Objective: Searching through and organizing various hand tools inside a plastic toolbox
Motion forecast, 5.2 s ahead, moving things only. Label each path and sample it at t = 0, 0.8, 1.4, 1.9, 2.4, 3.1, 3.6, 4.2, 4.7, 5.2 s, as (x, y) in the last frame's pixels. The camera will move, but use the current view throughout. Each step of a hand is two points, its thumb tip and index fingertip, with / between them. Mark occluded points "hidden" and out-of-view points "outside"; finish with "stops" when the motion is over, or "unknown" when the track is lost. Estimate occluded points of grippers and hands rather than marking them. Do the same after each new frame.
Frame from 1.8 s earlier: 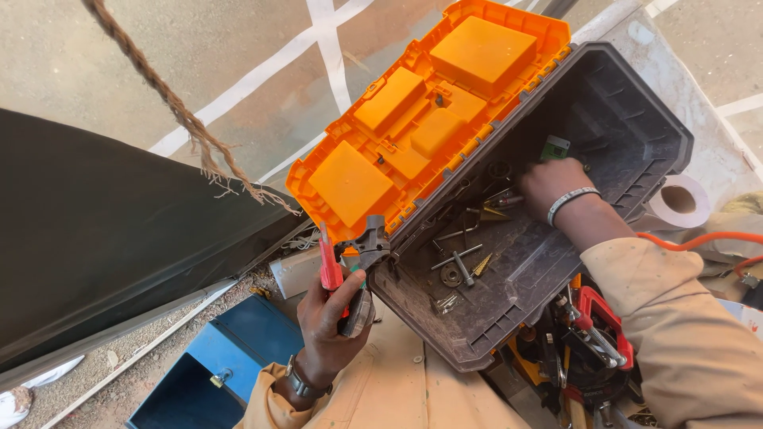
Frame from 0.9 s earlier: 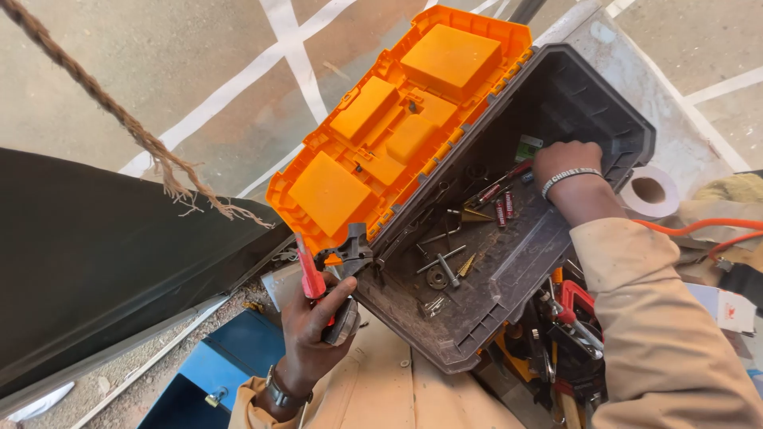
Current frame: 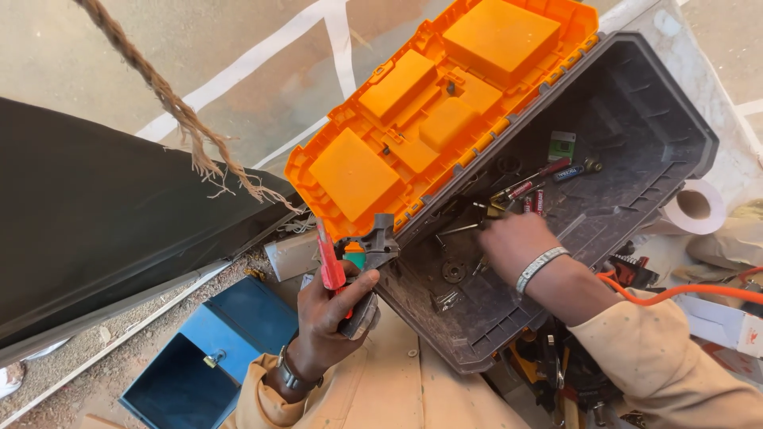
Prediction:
red C-clamp: (330, 266) (331, 266) (332, 267) (333, 259) (332, 265) (332, 268) (329, 263) (479, 274) (491, 305) (480, 307)
black plastic tool attachment: (378, 244) (377, 245) (380, 247) (382, 242) (379, 247) (381, 248) (380, 247) (517, 282) (537, 254) hidden
small silver and black tool: (359, 315) (361, 316) (361, 317) (363, 310) (360, 315) (360, 316) (355, 314) (412, 289) (464, 304) (462, 296)
left hand: (373, 296)/(371, 274) (374, 298)/(370, 275) (377, 299)/(374, 276) (376, 286)/(378, 267) (374, 300)/(374, 276) (374, 300)/(374, 276) (368, 299)/(368, 276) (451, 339)/(451, 266) (491, 319)/(508, 257) (492, 303)/(503, 256)
right hand: (496, 251)/(498, 257) (509, 205)/(510, 191) (514, 237)/(516, 237) (625, 361)/(580, 338) (497, 234)/(478, 220) (520, 258)/(507, 256) (525, 235)/(528, 215) (494, 340)/(506, 291) (549, 278)/(556, 234) (545, 163)/(566, 123)

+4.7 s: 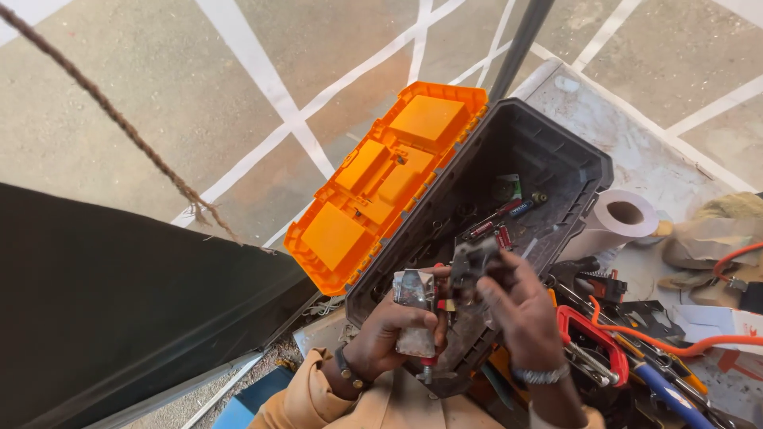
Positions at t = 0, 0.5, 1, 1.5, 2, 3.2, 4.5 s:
red C-clamp: (439, 312) (426, 313) (426, 306) (406, 320) (438, 318) (501, 326) (479, 335)
small silver and black tool: (414, 312) (408, 304) (396, 311) (374, 348) (383, 339) (390, 318) (429, 309)
left hand: (434, 320)/(449, 273) (431, 305)/(441, 270) (406, 318)/(420, 288) (382, 373)/(394, 347) (394, 343)/(400, 316) (406, 314)/(415, 284) (284, 272)/(324, 265)
right hand: (484, 283)/(490, 250) (490, 202)/(495, 169) (445, 320)/(442, 283) (412, 397)/(412, 298) (419, 375)/(458, 282) (468, 388)/(472, 315) (455, 385)/(455, 321)

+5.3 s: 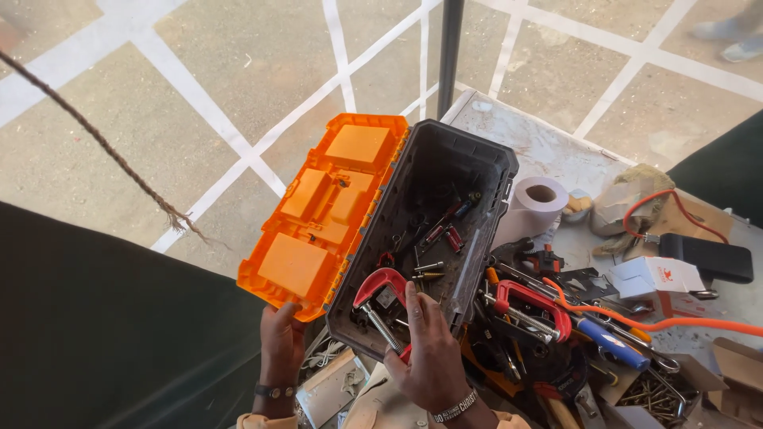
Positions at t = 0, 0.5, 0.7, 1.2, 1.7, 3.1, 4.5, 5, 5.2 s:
black toolbox with orange lid: (381, 232) (376, 220) (378, 224) (412, 231) (419, 245) (436, 232) (409, 219) (429, 229) (425, 230)
red C-clamp: (385, 310) (387, 309) (395, 316) (438, 312) hidden hidden hidden hidden hidden
dark strip of staples: hidden hidden hidden (342, 293) (342, 293) (342, 293) (364, 342) (316, 330) (325, 333)
left hand: (299, 303)/(293, 281) (282, 310)/(238, 290) (290, 312)/(252, 292) (351, 325)/(327, 318) (336, 338)/(348, 341) (402, 374)/(353, 273) (361, 343)/(368, 315) (321, 337)/(323, 312) (325, 343)/(333, 313)
right hand: (385, 347)/(410, 283) (390, 348)/(416, 281) (395, 357)/(419, 289) (436, 348)/(432, 297) (419, 357)/(415, 311) (451, 341)/(451, 347) (392, 340)/(391, 318) (409, 307)/(387, 290) (398, 306)/(381, 291)

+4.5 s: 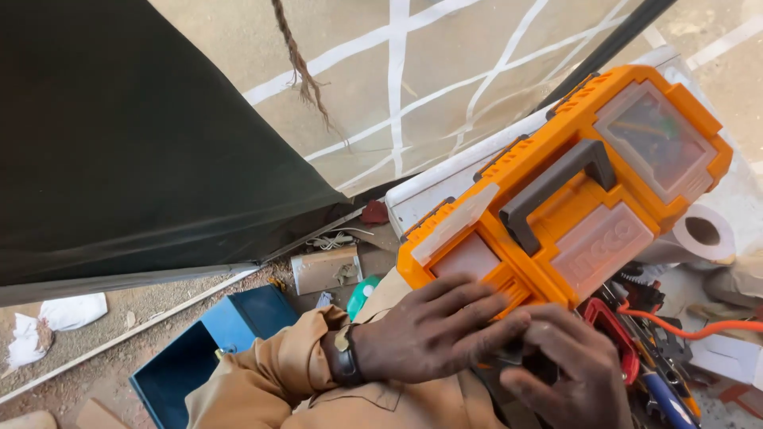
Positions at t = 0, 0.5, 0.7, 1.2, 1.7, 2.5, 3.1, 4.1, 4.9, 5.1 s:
black toolbox with orange lid: (566, 203) (567, 215) (568, 216) (586, 229) (589, 231) (571, 235) (605, 222) (585, 220) (589, 213) (592, 204)
dark strip of staples: (505, 353) (437, 301) (448, 311) hidden hidden (476, 295) (476, 295) (476, 295) hidden hidden
left hand: (489, 343)/(519, 322) (437, 309)/(448, 281) (444, 322)/(463, 290) (505, 338)/(524, 321) (504, 386)/(527, 328) (524, 277)/(563, 197) (526, 273)/(557, 196) (527, 263)/(554, 187) (574, 195)/(599, 100) (622, 149)/(638, 47)
right hand: (513, 347)/(513, 317) (525, 305)/(510, 277) (520, 303)/(509, 278) (515, 324)/(531, 295) (591, 339)/(588, 312) (610, 300)/(603, 278) (574, 272)/(588, 257) (687, 228)/(704, 213) (742, 153)/(756, 140) (712, 161)/(701, 117)

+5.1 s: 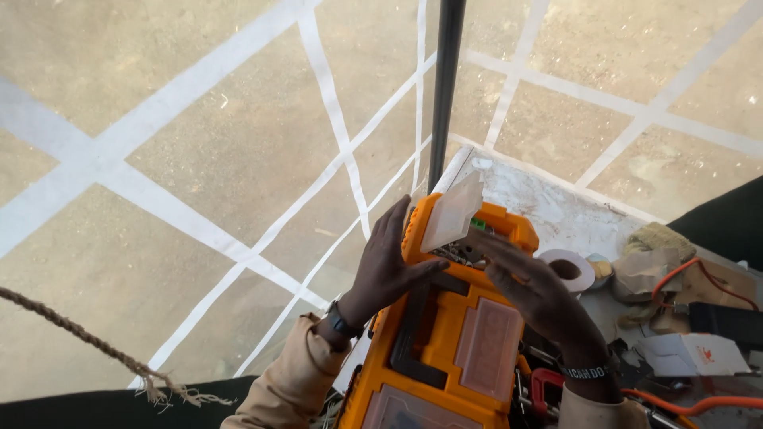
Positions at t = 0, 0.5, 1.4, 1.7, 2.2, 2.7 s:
black toolbox with orange lid: (444, 324) (450, 304) (455, 293) (455, 290) (454, 292) (443, 291)
short yellow stick tool: hidden (454, 239) (502, 233) (537, 222) (489, 238) (511, 219)
left hand: (445, 264)/(409, 197) (417, 234)/(416, 237) (416, 236)/(415, 237) (416, 234)/(413, 238) (416, 235)/(415, 237) (421, 226)/(409, 215)
right hand: (486, 263)/(463, 235) (470, 255)/(461, 234) (486, 234)/(482, 230) (528, 217)/(520, 211) (472, 255)/(495, 245) (493, 225)/(488, 222)

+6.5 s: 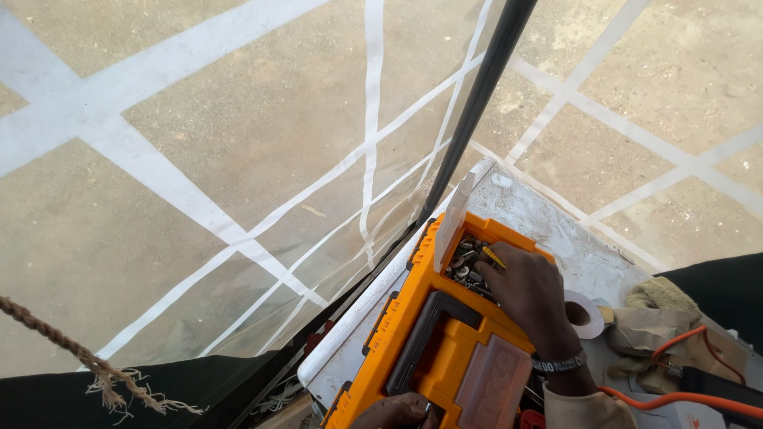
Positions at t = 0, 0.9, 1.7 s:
short yellow stick tool: (492, 256) (508, 265) (393, 421)
thin metal bit: (427, 411) (422, 413) (412, 382)
left hand: (420, 412)/(426, 420) (421, 404)/(436, 421) (384, 366)/(425, 370)
right hand: (479, 266)/(492, 261) (488, 274)/(503, 279) (420, 416)/(419, 428)

